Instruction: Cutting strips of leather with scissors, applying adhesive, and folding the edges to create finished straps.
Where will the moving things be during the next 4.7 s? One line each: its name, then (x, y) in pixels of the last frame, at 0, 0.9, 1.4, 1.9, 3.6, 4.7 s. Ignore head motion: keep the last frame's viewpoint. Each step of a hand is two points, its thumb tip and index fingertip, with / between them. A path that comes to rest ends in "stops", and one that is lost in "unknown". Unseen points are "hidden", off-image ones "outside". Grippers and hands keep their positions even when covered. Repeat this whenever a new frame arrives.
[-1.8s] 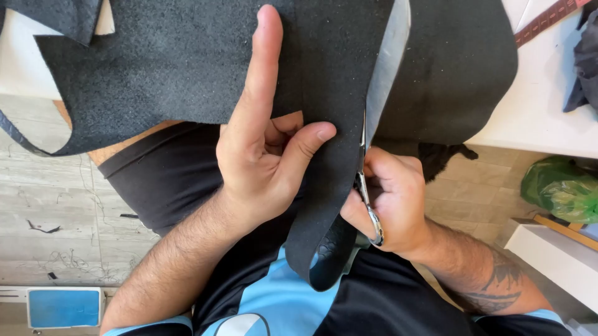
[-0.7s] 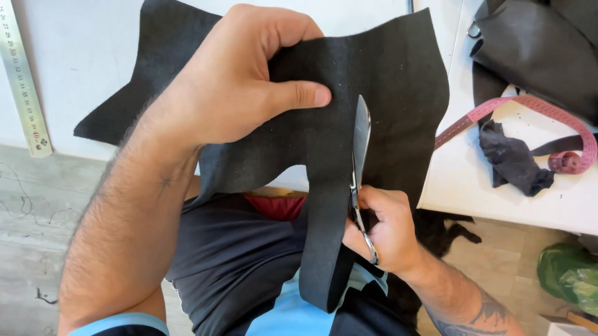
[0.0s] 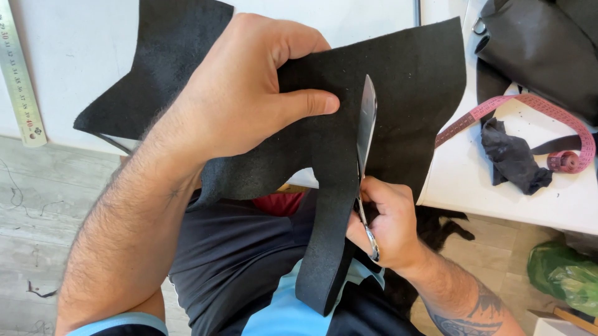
large metal scissors: (361, 177) (358, 167) (362, 153) (362, 146) outside outside
wide black leather panel: (411, 103) (404, 108) (400, 109) (395, 112) (358, 102) (358, 102)
irregular black leather piece: (276, 154) (282, 161) (292, 161) (298, 161) hidden outside
black leather strip: (324, 261) (314, 258) (316, 256) (320, 252) hidden (98, 70)
left hand: (335, 100)/(305, 93) (335, 115)/(296, 105) (342, 83)/(275, 94) (341, 90)/(280, 99) unknown
right hand: (339, 204)/(356, 209) (336, 199)/(347, 202) (335, 193)/(350, 202) (337, 187)/(348, 197) outside outside

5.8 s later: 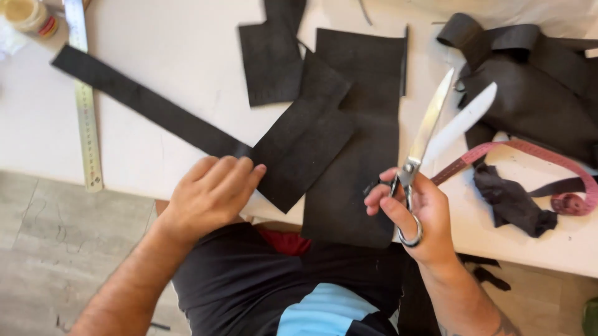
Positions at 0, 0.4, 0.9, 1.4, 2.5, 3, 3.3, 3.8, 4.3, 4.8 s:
large metal scissors: (409, 168) (368, 220) (333, 280) (314, 265) (306, 253) (312, 257) (313, 261) stops
irregular black leather piece: (304, 126) (293, 139) (276, 165) (285, 178) (289, 184) (291, 187) (290, 187) (290, 190) (297, 193) (298, 196)
black leather strip: (159, 110) (153, 117) (164, 141) (200, 160) (220, 173) (224, 175) (225, 175) (224, 175) (234, 177) (236, 178)
left hand: (254, 170)/(258, 172) (302, 226)/(266, 184) (255, 221)/(214, 192) (267, 233)/(235, 188) (271, 234)/(240, 191) (273, 237)/(242, 192) (272, 240)/(243, 195) (269, 228)/(233, 184) (276, 233)/(244, 190) (278, 237)/(247, 194)
right hand: (383, 197)/(383, 177) (346, 259)/(348, 231) (327, 315)/(322, 285) (312, 297)/(309, 281) (305, 283)/(305, 269) (316, 282)/(311, 272) (318, 284)/(313, 276) (315, 286)/(312, 278) (317, 283)/(311, 275) (319, 286)/(314, 279)

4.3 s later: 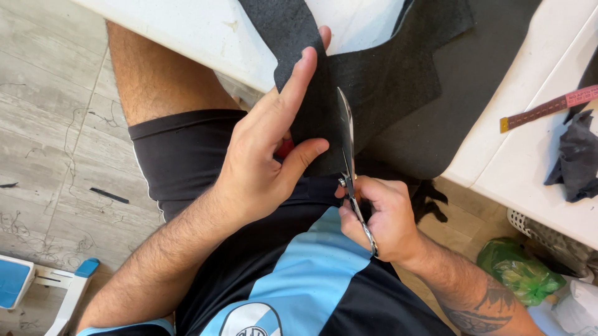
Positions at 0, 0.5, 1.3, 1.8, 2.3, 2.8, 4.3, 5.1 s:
large metal scissors: (348, 181) (347, 184) (346, 181) (347, 181) (349, 181) (351, 169) (353, 154) (349, 151)
irregular black leather piece: (392, 84) (393, 89) (398, 94) (398, 96) (418, 58) stops
black leather strip: (285, 26) (287, 29) (286, 17) (287, 16) (286, 12) (291, 12) (310, 2) (310, 2)
left hand: (322, 139)/(303, 56) (323, 144)/(306, 64) (316, 123)/(293, 34) (318, 128)/(297, 38) (314, 124)/(289, 38) (319, 137)/(302, 44) (327, 117)/(312, 26) (325, 120)/(313, 28)
right hand: (347, 208)/(341, 197) (347, 211)/(343, 203) (338, 205)/(335, 192) (343, 205)/(339, 197) (341, 207)/(341, 204) (340, 197)/(357, 202) (339, 190)/(354, 195) (332, 180)/(345, 187)

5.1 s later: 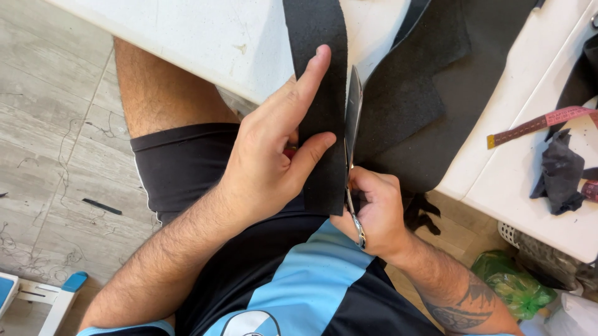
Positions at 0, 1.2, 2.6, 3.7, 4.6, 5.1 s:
large metal scissors: (349, 166) (350, 171) (533, 21) outside stops
black leather strip: (316, 33) (313, 35) outside (496, 204) (397, 3) (431, 2)
left hand: (327, 137)/(318, 55) (327, 137)/(314, 58) (253, 88)/(239, 14) (413, 150)/(450, 126) outside outside
right hand: (332, 193)/(345, 199) (338, 211)/(346, 208) (478, 86)/(559, 12) outside/(595, 193) unknown

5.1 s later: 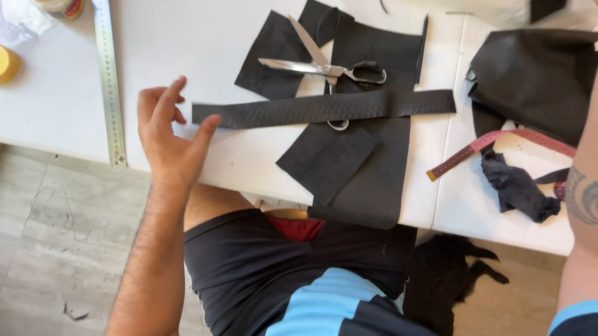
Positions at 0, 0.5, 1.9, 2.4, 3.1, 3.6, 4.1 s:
black leather strip: (322, 108) (322, 108) (322, 108) (322, 108) (322, 108) (313, 113) (262, 124)
black leather strip: hidden (278, 30) (327, 110) (338, 105) (304, 114) (306, 106) (258, 121)
left hand: (219, 112)/(182, 75) (171, 77)/(181, 28) (244, 132)/(249, 94) (183, 124)/(180, 96) (221, 131)/(221, 121) (198, 101)/(207, 109) (158, 73)/(162, 83)

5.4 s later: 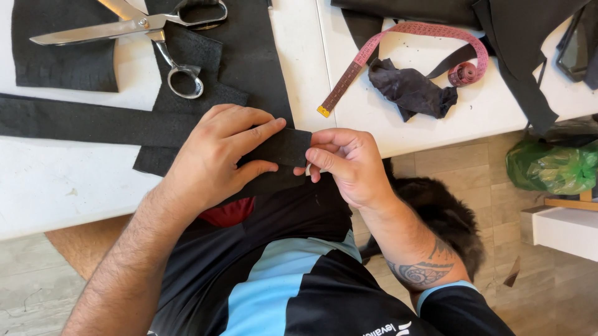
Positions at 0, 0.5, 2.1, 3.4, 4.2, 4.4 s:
black leather strip: (131, 129) (130, 130) (101, 294) (123, 317) (129, 244) (121, 238)
black leather strip: (131, 125) (129, 126) (132, 260) (153, 250) (149, 217) (144, 213)
left hand: (279, 166)/(282, 121) (283, 167)/(289, 127) (94, 238)/(63, 208) (126, 279)/(191, 263) (132, 213)/(174, 242) (124, 205)/(168, 237)
right hand: (307, 153)/(304, 145) (307, 151)/(310, 148) (308, 202)/(309, 199) (144, 276)/(157, 250) (168, 79)/(163, 29) (198, 78)/(170, 12)

